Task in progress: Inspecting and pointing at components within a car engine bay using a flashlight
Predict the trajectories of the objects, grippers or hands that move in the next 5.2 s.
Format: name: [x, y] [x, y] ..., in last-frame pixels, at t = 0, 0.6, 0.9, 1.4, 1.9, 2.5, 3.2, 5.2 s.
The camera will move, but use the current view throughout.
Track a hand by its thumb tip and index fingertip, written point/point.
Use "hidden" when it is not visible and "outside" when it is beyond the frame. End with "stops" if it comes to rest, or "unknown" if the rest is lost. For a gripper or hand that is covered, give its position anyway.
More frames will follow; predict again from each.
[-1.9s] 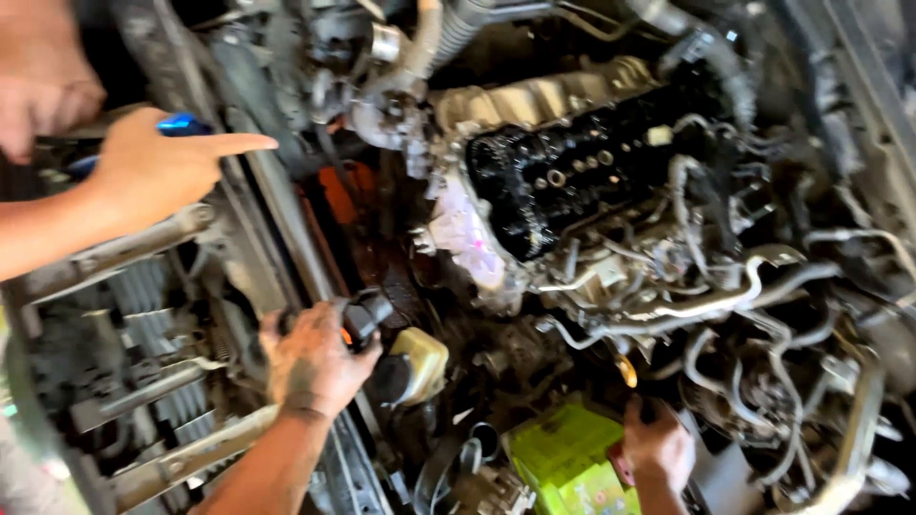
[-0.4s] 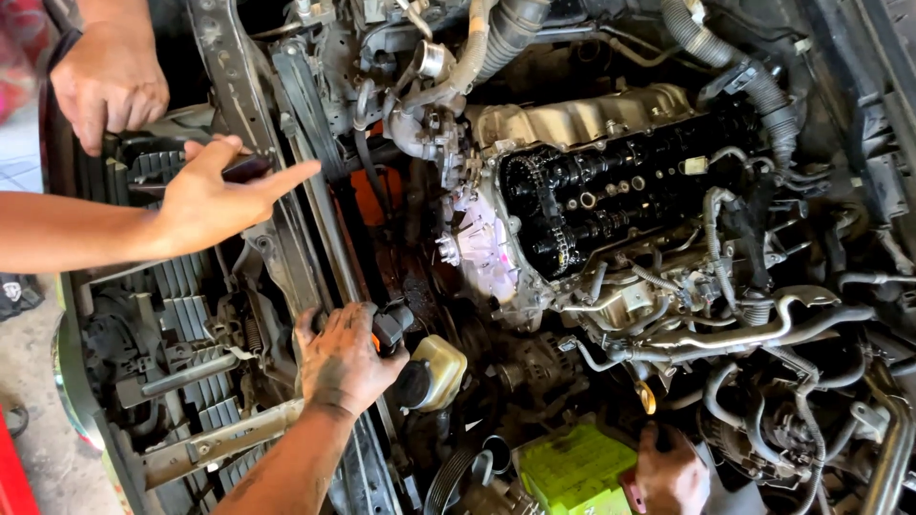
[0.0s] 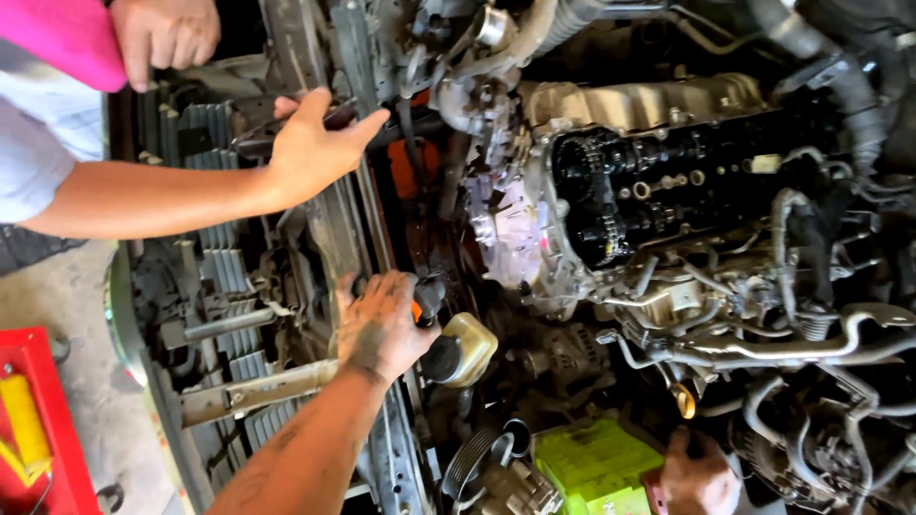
left hand: [433, 324]/[411, 290] [426, 323]/[411, 279] [426, 324]/[406, 279] [427, 319]/[410, 276] [430, 314]/[410, 278] [425, 316]/[402, 272] [427, 314]/[408, 279] [431, 314]/[413, 279]

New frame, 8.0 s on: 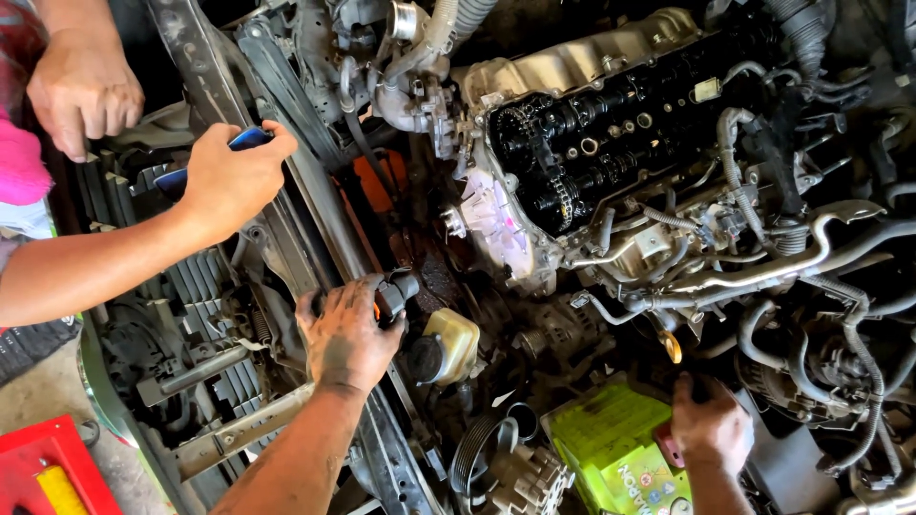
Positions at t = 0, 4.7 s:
black and orange flashlight: [394, 296] [421, 365]
left hand: [404, 319]/[372, 278] [440, 377]/[399, 342]

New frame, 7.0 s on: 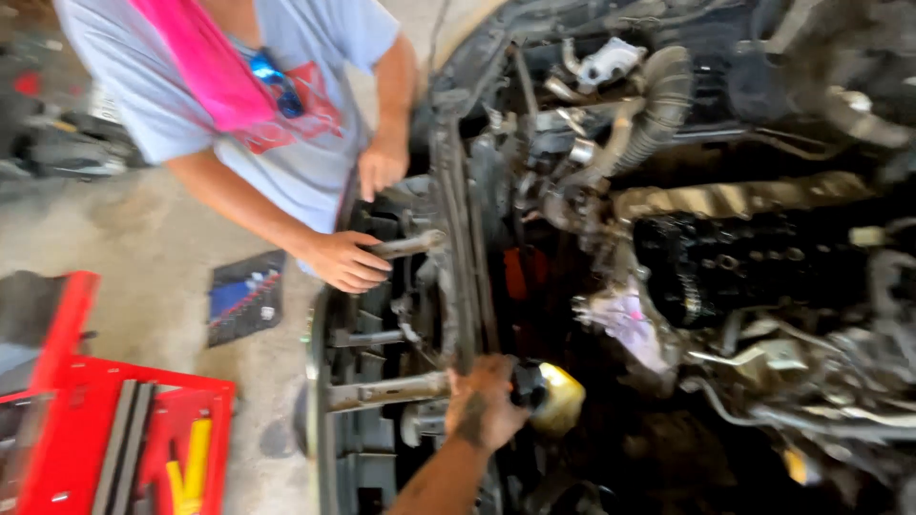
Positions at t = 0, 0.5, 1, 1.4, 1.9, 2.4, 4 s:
left hand: [530, 404]/[514, 368] [549, 391]/[524, 351] [543, 386]/[517, 354] [541, 388]/[519, 360] [545, 398]/[522, 360] [545, 391]/[522, 359] [543, 407]/[523, 368]

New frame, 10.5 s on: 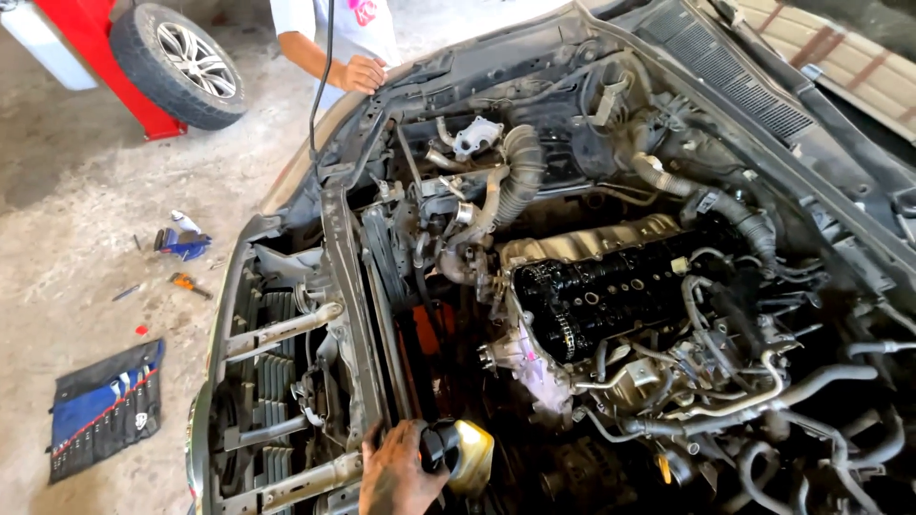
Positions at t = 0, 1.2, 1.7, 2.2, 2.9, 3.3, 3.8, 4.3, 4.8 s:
black and orange flashlight: [438, 446] [437, 447] [436, 447] [436, 446] [440, 445] [440, 444] [442, 445] [479, 424] hidden
left hand: [450, 466]/[424, 427] [445, 470]/[424, 432] [450, 469]/[421, 426] [456, 463]/[426, 427] [453, 464]/[426, 431] [452, 466]/[420, 421] [450, 467]/[434, 433] [485, 450]/[474, 403] [567, 412]/[576, 331]

